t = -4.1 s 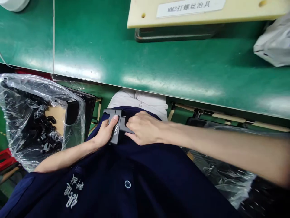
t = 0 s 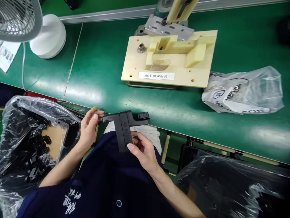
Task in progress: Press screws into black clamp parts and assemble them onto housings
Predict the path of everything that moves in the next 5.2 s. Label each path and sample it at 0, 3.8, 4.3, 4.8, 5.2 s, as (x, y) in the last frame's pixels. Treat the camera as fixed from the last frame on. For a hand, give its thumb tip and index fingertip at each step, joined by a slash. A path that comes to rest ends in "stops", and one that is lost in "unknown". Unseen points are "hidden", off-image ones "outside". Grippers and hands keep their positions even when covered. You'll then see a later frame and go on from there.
black plastic housing with clamp: (124, 128) hidden (117, 112) (125, 126) (122, 128)

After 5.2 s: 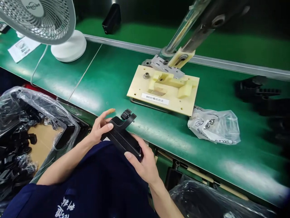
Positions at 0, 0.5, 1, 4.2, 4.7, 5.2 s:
black plastic housing with clamp: (123, 136) (124, 136) (123, 132) hidden hidden (88, 144)
left hand: (114, 124)/(116, 110) (115, 121)/(118, 110) (109, 110)/(116, 109) unknown
right hand: (126, 149)/(127, 134) (128, 149)/(129, 133) (131, 142)/(131, 131) unknown

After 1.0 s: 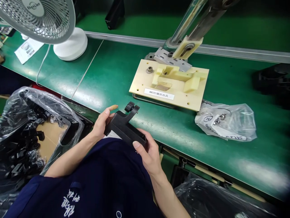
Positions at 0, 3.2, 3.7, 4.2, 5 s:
black plastic housing with clamp: (125, 128) hidden hidden (90, 140) (119, 149)

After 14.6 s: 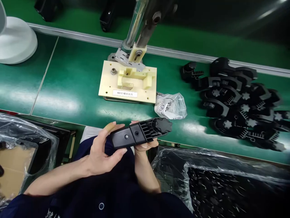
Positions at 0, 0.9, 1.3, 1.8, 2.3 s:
black plastic housing with clamp: (139, 133) (131, 131) (100, 120) (105, 115) (229, 89)
left hand: (124, 150)/(115, 121) (122, 144)/(113, 116) (84, 112)/(89, 109) (91, 113)/(88, 99) (98, 112)/(97, 101)

